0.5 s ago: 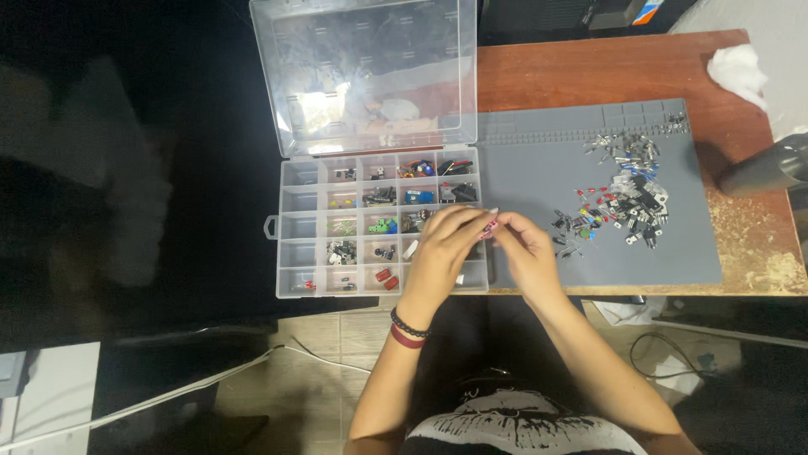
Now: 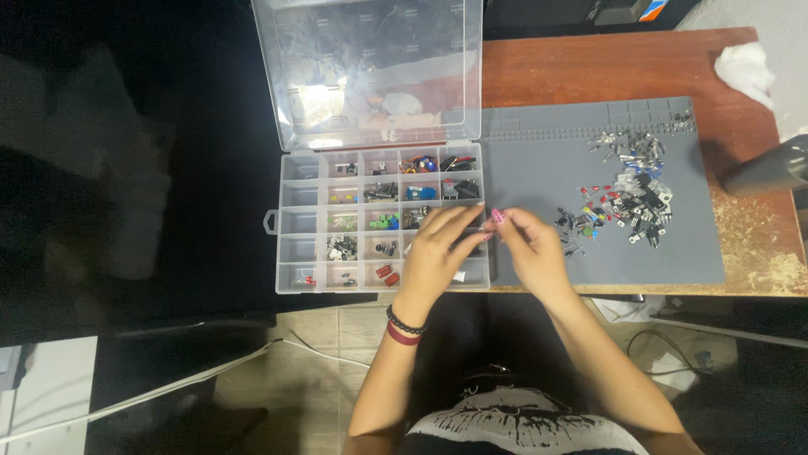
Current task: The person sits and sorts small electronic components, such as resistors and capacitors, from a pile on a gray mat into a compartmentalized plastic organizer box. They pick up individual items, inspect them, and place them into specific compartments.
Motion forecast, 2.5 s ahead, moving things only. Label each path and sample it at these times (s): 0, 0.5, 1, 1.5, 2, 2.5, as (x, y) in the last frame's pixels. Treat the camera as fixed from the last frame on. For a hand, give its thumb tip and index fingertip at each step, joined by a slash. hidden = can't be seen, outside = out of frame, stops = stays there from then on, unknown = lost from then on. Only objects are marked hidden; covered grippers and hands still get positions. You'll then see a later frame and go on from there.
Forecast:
small black electronic component: (490, 217) (487, 223) (455, 222) (466, 228) (452, 251) (375, 244)
left hand: (484, 232)/(484, 204) (483, 235)/(483, 225) (448, 224)/(458, 238) (457, 247)/(455, 225) (455, 259)/(448, 246) (378, 247)/(377, 238)
right hand: (496, 217)/(487, 224) (490, 218)/(486, 252) (461, 235)/(459, 221) (473, 225)/(470, 241) (458, 236)/(458, 258) (487, 224)/(481, 247)

